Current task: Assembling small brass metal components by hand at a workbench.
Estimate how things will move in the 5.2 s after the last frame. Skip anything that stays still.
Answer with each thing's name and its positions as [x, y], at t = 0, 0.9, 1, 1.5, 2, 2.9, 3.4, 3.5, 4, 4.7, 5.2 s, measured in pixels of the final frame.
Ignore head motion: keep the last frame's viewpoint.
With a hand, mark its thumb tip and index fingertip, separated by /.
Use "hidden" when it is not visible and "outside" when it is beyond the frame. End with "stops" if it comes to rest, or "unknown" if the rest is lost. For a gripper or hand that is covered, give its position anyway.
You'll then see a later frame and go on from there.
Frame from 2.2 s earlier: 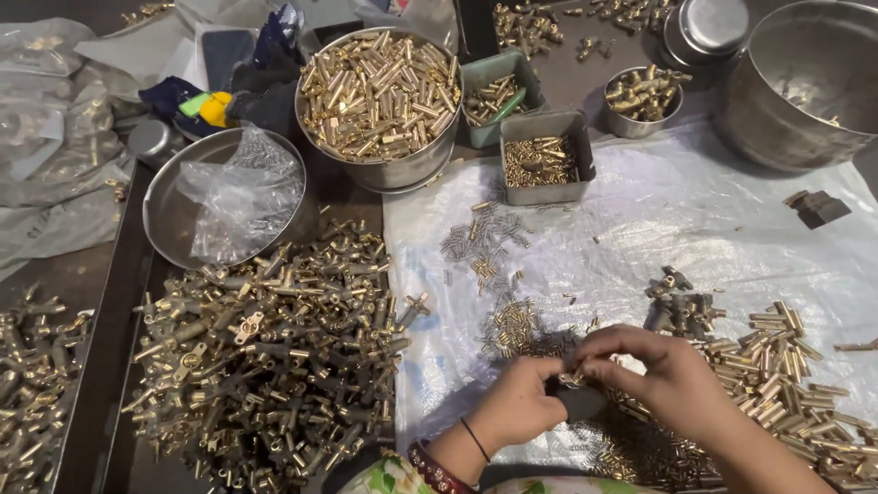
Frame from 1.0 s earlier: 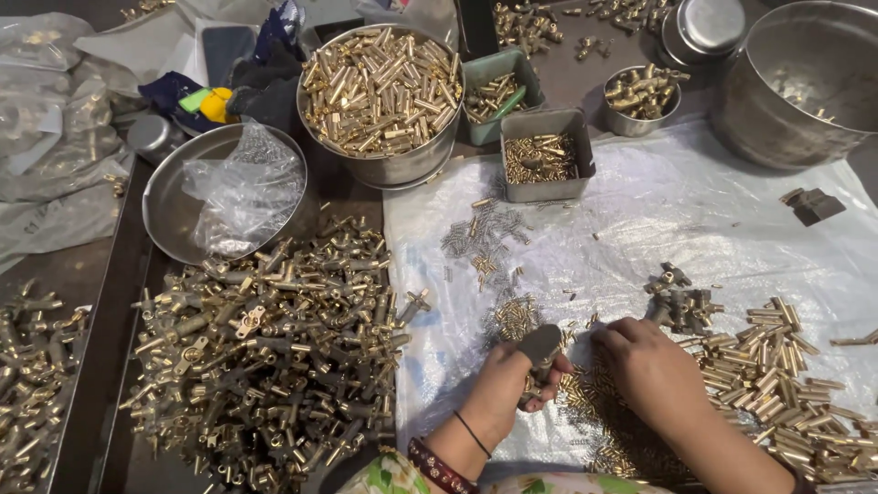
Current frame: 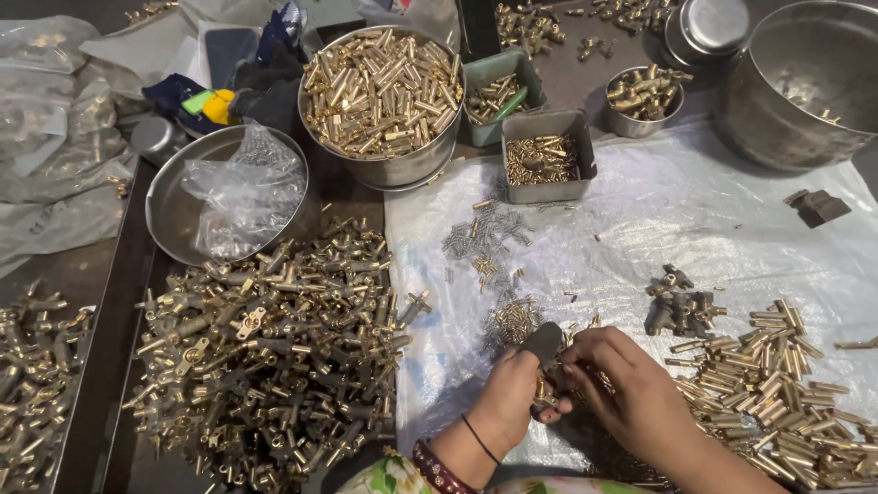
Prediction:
bunch of brass lock housings: [547, 386] [549, 393] [548, 393] [551, 398] [536, 380] [511, 360] [539, 361] [540, 359] [541, 372] [524, 356] [544, 352]
left hand: [541, 339]/[566, 357] [563, 353]/[572, 386] [559, 362]/[578, 381] [566, 372]/[584, 380] [550, 362]/[567, 346] [526, 353]/[537, 335] [548, 384]/[558, 359] [549, 381]/[562, 354] [565, 391]/[571, 376] [525, 352]/[539, 328] [563, 366]/[573, 354]
right hand: [574, 377]/[572, 359] [663, 322]/[668, 294] [661, 325]/[666, 299] [632, 355]/[630, 321] [599, 344]/[595, 316] [565, 356]/[562, 333] [583, 359]/[575, 340] [582, 362]/[574, 340] [571, 376]/[565, 366] [775, 317]/[780, 311] [765, 275]/[763, 270]

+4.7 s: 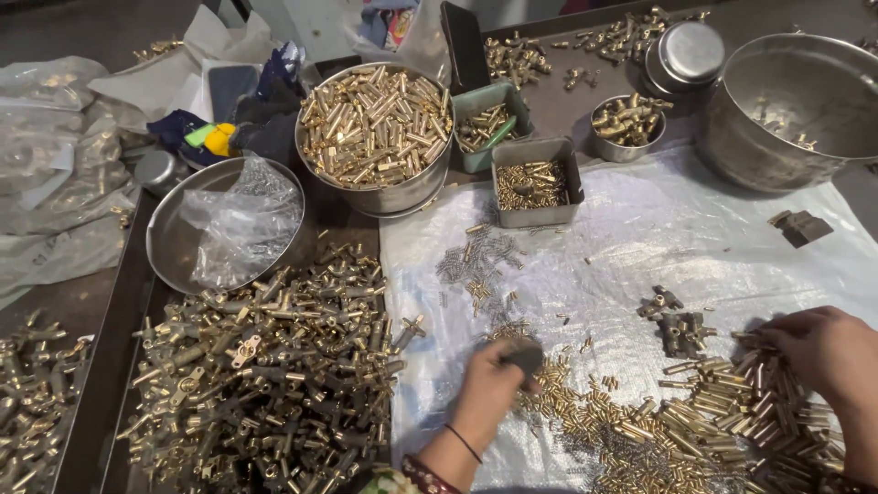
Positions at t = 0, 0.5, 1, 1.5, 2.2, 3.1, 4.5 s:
bunch of brass lock housings: [519, 373] [537, 369] [571, 390] [574, 419] [534, 384] [569, 415] [538, 343]
brass cylinder plug: hidden [754, 289] [588, 379] hidden hidden hidden hidden
left hand: [520, 368]/[533, 344] [556, 383]/[566, 371] [578, 415]/[586, 393] [585, 393]/[596, 410] [533, 331]/[556, 366] [573, 372]/[586, 388] [543, 364]/[550, 347]
right hand: [771, 331]/[777, 325] [756, 290]/[754, 285] [608, 370]/[598, 365] [589, 412]/[575, 388] [596, 350]/[596, 336] [593, 377]/[604, 375] [578, 342]/[570, 329]

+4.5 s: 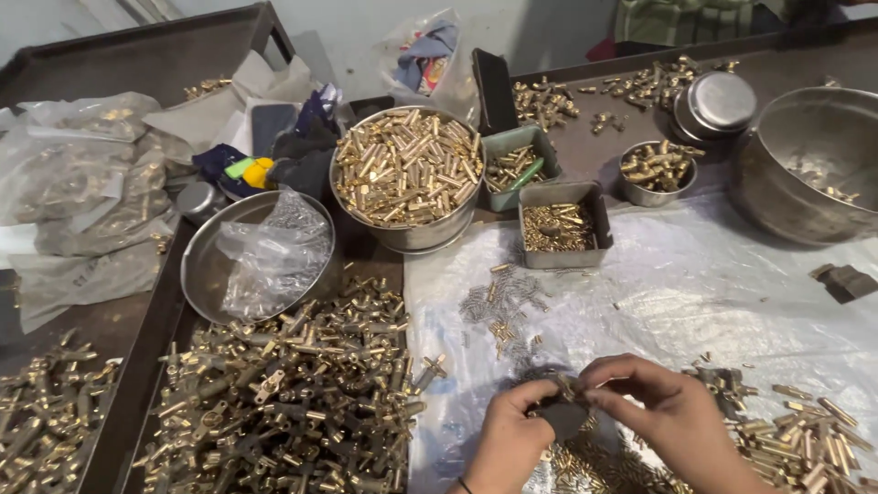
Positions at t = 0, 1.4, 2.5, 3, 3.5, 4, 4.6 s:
bunch of brass lock housings: [562, 392] [586, 439] [548, 447] [552, 444] [552, 450] [553, 454] outside
left hand: [568, 415]/[575, 397] [600, 456]/[610, 436] [544, 389]/[571, 420] [547, 387]/[568, 410] [545, 402]/[560, 400] [551, 396]/[571, 409] [582, 422]/[631, 440]
right hand: [605, 394]/[596, 380] [634, 416]/[619, 400] [598, 380]/[599, 364] [608, 410]/[605, 389] [578, 441]/[575, 416] [603, 421]/[597, 393] [601, 454]/[598, 458]

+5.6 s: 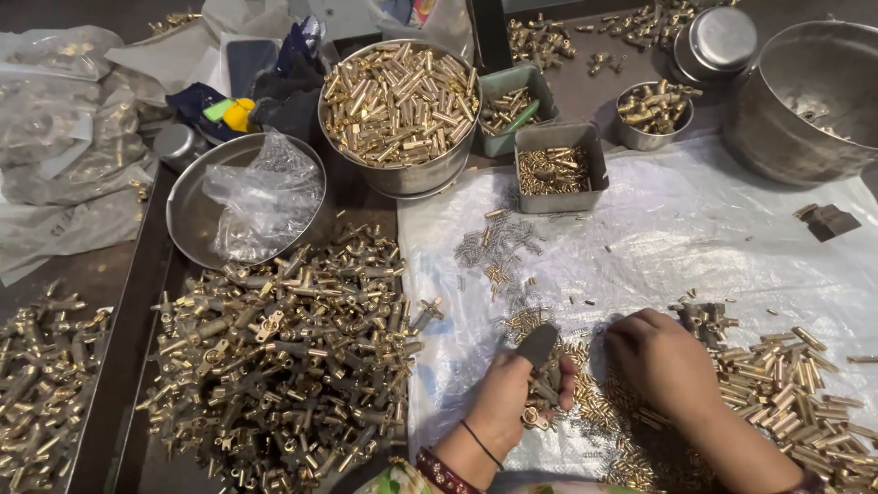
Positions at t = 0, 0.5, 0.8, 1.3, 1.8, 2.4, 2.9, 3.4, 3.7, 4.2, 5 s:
bunch of brass lock housings: [543, 390] [545, 394] [548, 393] [544, 408] hidden hidden hidden hidden hidden hidden hidden
flanged brass lock housings: hidden hidden hidden hidden hidden hidden hidden [586, 388] [559, 376] [517, 343] [548, 364]
left hand: [542, 333]/[567, 370] [546, 337]/[570, 369] [547, 334]/[568, 372] [551, 360]/[565, 369] [280, 336]/[295, 309] [233, 314]/[200, 289] [639, 412]/[637, 374] [585, 397]/[608, 368] [603, 392]/[597, 334] [550, 346]/[551, 324] [565, 384]/[566, 360]
right hand: [612, 343]/[614, 329] [609, 342]/[603, 327] [600, 360]/[595, 342] [570, 391]/[573, 371] [619, 363]/[619, 357] [732, 319]/[746, 301] [727, 347]/[725, 324] [683, 326]/[693, 301] [647, 349]/[631, 314] [589, 344]/[575, 318] [616, 314]/[606, 309]

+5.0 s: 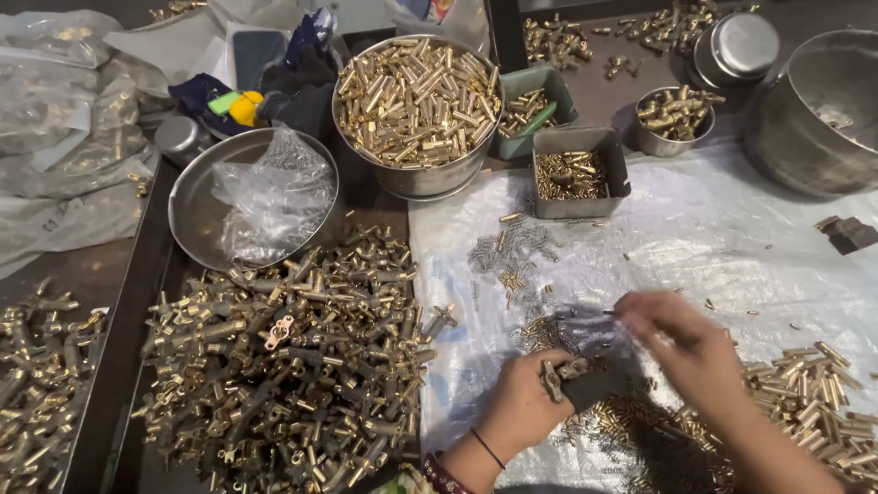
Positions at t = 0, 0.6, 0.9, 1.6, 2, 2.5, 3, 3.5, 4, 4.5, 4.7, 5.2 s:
flanged brass lock housings: [560, 376] [530, 358] [542, 368] [552, 376] [546, 363] [548, 372] [566, 376] [571, 404] [543, 378] [530, 368] [532, 369] [541, 376]
brass cylinder plug: hidden hidden hidden hidden hidden [785, 326] [585, 359] hidden hidden hidden hidden hidden
left hand: [578, 397]/[578, 372] [547, 368]/[560, 338] [560, 382]/[563, 353] [574, 382]/[568, 361] [560, 384]/[565, 356] [587, 393]/[578, 373] [582, 397]/[590, 381] [576, 374]/[589, 385] [549, 345]/[564, 370] [519, 319]/[542, 355] [522, 326]/[544, 354] [534, 336]/[556, 357]
right hand: [630, 326]/[619, 320] [589, 366]/[587, 342] [628, 344]/[623, 308] [562, 384]/[564, 371] [575, 369]/[573, 352] [788, 347]/[793, 333] [607, 355]/[592, 339] [596, 386]/[584, 358] [591, 314]/[582, 296] [562, 364]/[557, 349] [559, 364]/[556, 348] [565, 371]/[567, 355]

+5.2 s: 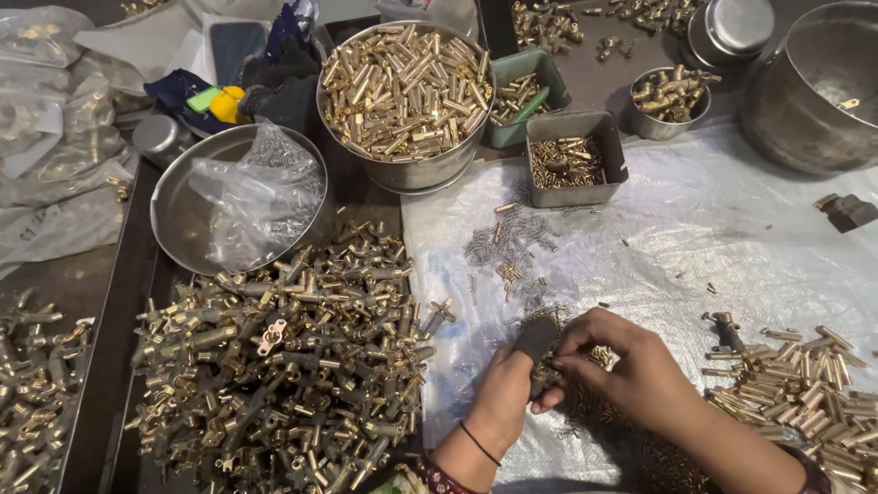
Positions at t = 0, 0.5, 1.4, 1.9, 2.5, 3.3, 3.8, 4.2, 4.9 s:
flanged brass lock housings: [545, 372] [547, 366] [534, 365] [529, 354] [542, 360] stops
left hand: [537, 331]/[559, 351] [526, 317]/[572, 363] [517, 316]/[549, 348] [503, 314]/[536, 358] [520, 331]/[541, 342] [523, 326]/[548, 343] [525, 327]/[548, 348] [525, 339]/[542, 345] [527, 331]/[550, 351]
right hand: [569, 366]/[571, 349] [605, 347]/[596, 338] [622, 336]/[617, 331] [572, 341]/[560, 334] [569, 352]/[547, 338] [568, 358]/[550, 337] [569, 361]/[550, 340] [570, 362]/[551, 339] [566, 368]/[548, 348]

